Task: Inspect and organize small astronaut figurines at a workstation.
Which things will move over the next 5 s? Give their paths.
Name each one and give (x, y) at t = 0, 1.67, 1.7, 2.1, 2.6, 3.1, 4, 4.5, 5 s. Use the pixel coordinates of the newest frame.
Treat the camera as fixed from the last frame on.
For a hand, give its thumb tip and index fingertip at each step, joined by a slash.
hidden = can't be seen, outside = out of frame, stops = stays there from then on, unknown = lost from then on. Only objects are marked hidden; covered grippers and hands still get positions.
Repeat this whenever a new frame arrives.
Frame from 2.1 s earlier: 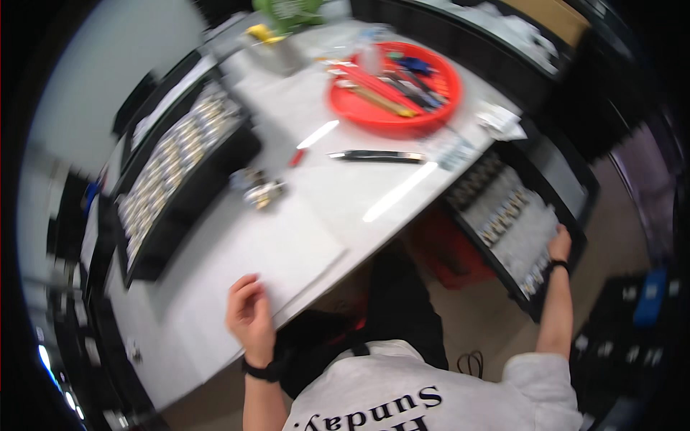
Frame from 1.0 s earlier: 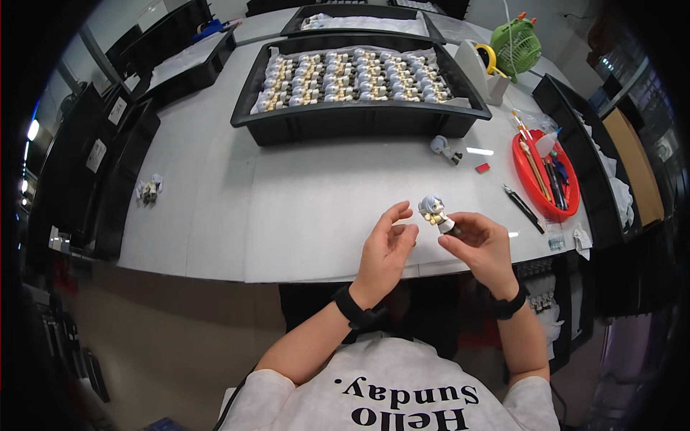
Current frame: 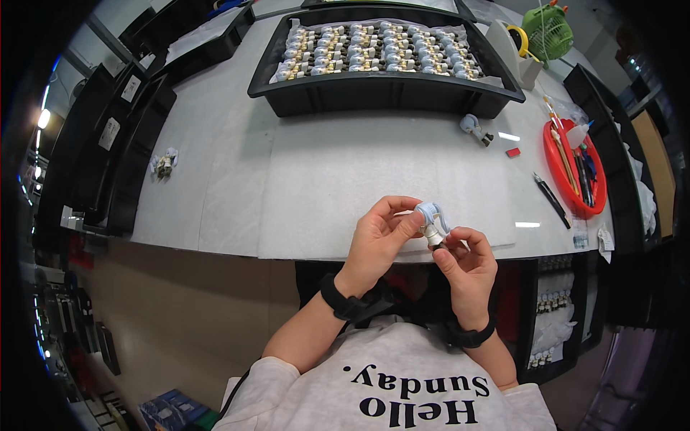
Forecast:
small blue-haired figurine: (432, 224) (457, 245) (462, 248) (576, 282) (561, 349) stops
small blue-haired figurine: (475, 129) (475, 129) (475, 129) (475, 129) (475, 129) (475, 129) (487, 212) (421, 227) (416, 229)
left hand: (416, 214)/(422, 205) (434, 257)/(451, 226) (436, 258)/(455, 229) (465, 253)/(479, 233) (449, 238)/(458, 227) (487, 269)/(495, 248) (474, 222)/(510, 183) (402, 224)/(413, 204) (401, 228)/(411, 196)
right hand: (439, 253)/(452, 232) (465, 256)/(471, 240) (467, 260)/(473, 243) (560, 290)/(573, 281) (558, 354)/(560, 352) (549, 363)/(551, 360) (508, 250)/(497, 233) (432, 256)/(432, 241) (432, 253)/(430, 241)

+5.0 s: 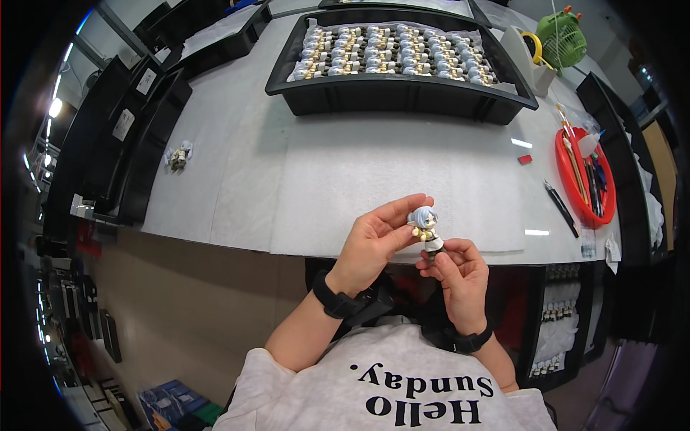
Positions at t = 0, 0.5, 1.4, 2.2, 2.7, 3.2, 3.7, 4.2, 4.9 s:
small blue-haired figurine: (427, 231) (430, 235) (437, 238) (475, 267) (584, 328) (564, 357) (562, 355) (570, 357) hidden
crumpled white tissue liner: (554, 338) (554, 338) (554, 338) (554, 338) (554, 338) (554, 338) (554, 338) (560, 337) (564, 364)
left hand: (413, 229)/(423, 199) (414, 222)/(427, 206) (424, 238)/(427, 202) (441, 271)/(466, 242) (479, 248)/(493, 241) (472, 247)/(486, 241) (471, 248)/(483, 242) (468, 246)/(480, 241) (471, 252)/(483, 248)
right hand: (442, 255)/(440, 243) (438, 262)/(441, 248) (434, 264)/(455, 250) (469, 277)/(476, 266) (574, 331)/(582, 330) (568, 361)/(566, 360) (562, 359)/(566, 355) (536, 346)/(546, 335) (543, 374)/(560, 365)

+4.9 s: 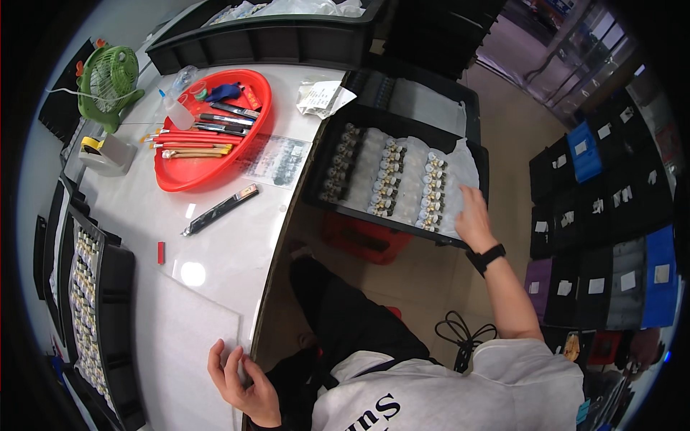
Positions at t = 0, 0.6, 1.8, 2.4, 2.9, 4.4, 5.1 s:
crumpled white tissue liner: (461, 183) (457, 198) (463, 201) (463, 192) (467, 186) (456, 196) (456, 196)
large white tissue sheet: hidden hidden hidden hidden hidden outside (410, 181)
left hand: (242, 362)/(239, 351) (240, 363)/(236, 353) (243, 367)/(241, 353) (246, 363)/(245, 350) (256, 359)/(252, 349) (297, 345)/(282, 330) (395, 216)/(397, 197)
right hand: (463, 214)/(461, 187) (453, 168)/(465, 163) (470, 188)/(476, 181) (450, 220)/(459, 212) (467, 211)/(473, 203) (452, 48)/(428, 28) (496, 179)/(481, 173)

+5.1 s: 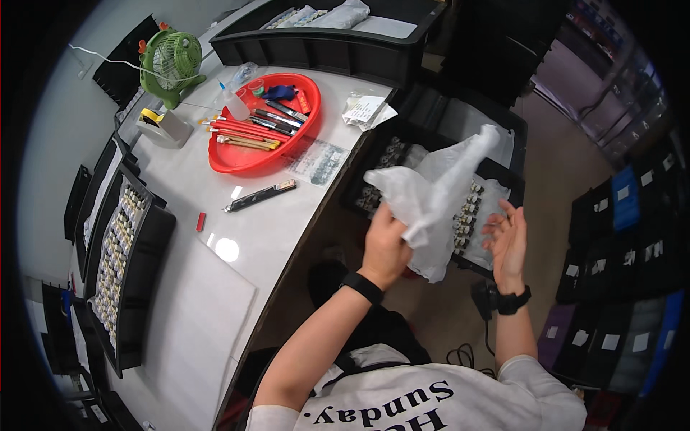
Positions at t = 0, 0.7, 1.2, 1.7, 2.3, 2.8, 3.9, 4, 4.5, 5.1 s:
large white tissue sheet: (433, 199) (532, 203) (575, 203) (511, 202) (461, 192) (449, 189) (444, 197) stops
left hand: (414, 229)/(419, 212) (437, 231)/(434, 240) (473, 223)/(462, 187) (427, 195)/(412, 178) (378, 227)/(378, 229) (397, 225)/(384, 212) (386, 221)/(377, 210) (386, 223)/(375, 216) (383, 221)/(372, 212) (386, 219)/(375, 210)
right hand: (519, 210)/(508, 202) (541, 191)/(518, 181) (639, 222)/(632, 204) (446, 163)/(451, 147) (422, 136)/(430, 134) (388, 143)/(404, 140) (478, 210)/(496, 189) (476, 216)/(494, 194) (483, 261)/(475, 252) (482, 264)/(481, 257)

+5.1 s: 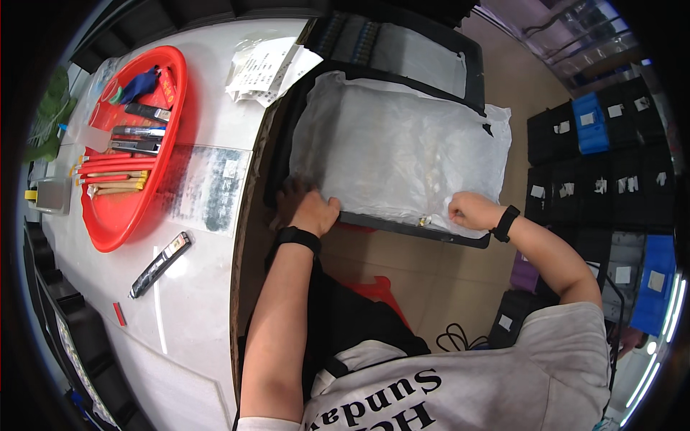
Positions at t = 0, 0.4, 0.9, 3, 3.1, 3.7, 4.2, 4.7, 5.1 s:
large white tissue sheet: (399, 153) (398, 151) (394, 150) (402, 172) stops
bunch of three figurines: hidden hidden hidden (72, 374) (72, 374) hidden hidden (81, 319) (80, 310)
right hand: (456, 224)/(453, 214) (440, 222)/(443, 213) (445, 219)/(433, 200) (173, 300)/(152, 291) (171, 302)/(153, 293) (171, 315)/(166, 306) (173, 316)/(169, 306) stops

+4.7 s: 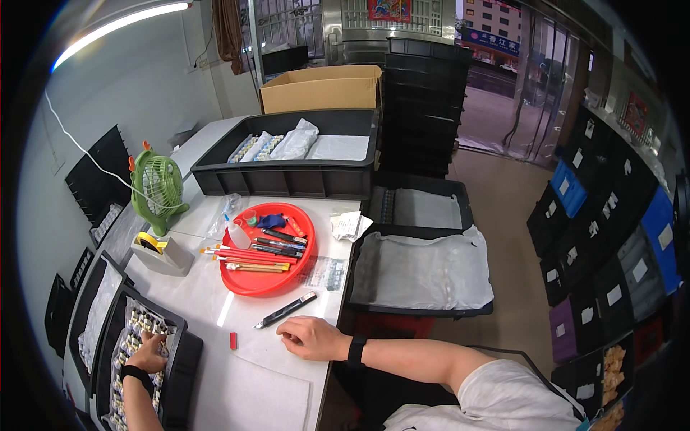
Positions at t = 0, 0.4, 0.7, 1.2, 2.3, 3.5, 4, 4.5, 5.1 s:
bunch of three figurines: (160, 347) (162, 342) (159, 345) (142, 329) (212, 391) stops
bunch of small figurines: hidden hidden hidden hidden (152, 328) (154, 323) (134, 315) (206, 407) (234, 369)
left hand: (166, 360)/(163, 340) (170, 352)/(165, 337) (168, 360)/(162, 336) (152, 341)/(131, 316) (158, 331)/(144, 317) (163, 327)/(148, 316) (133, 309)/(134, 314) outside/(231, 429) (286, 390)/(263, 370)
right hand: (288, 339)/(287, 335) (290, 339)/(288, 335) (288, 341)/(285, 336) (292, 332)/(288, 328) (299, 334)/(294, 331) (301, 333)/(296, 330) (300, 332)/(295, 329) (285, 336)/(277, 329) (196, 374)/(186, 371)

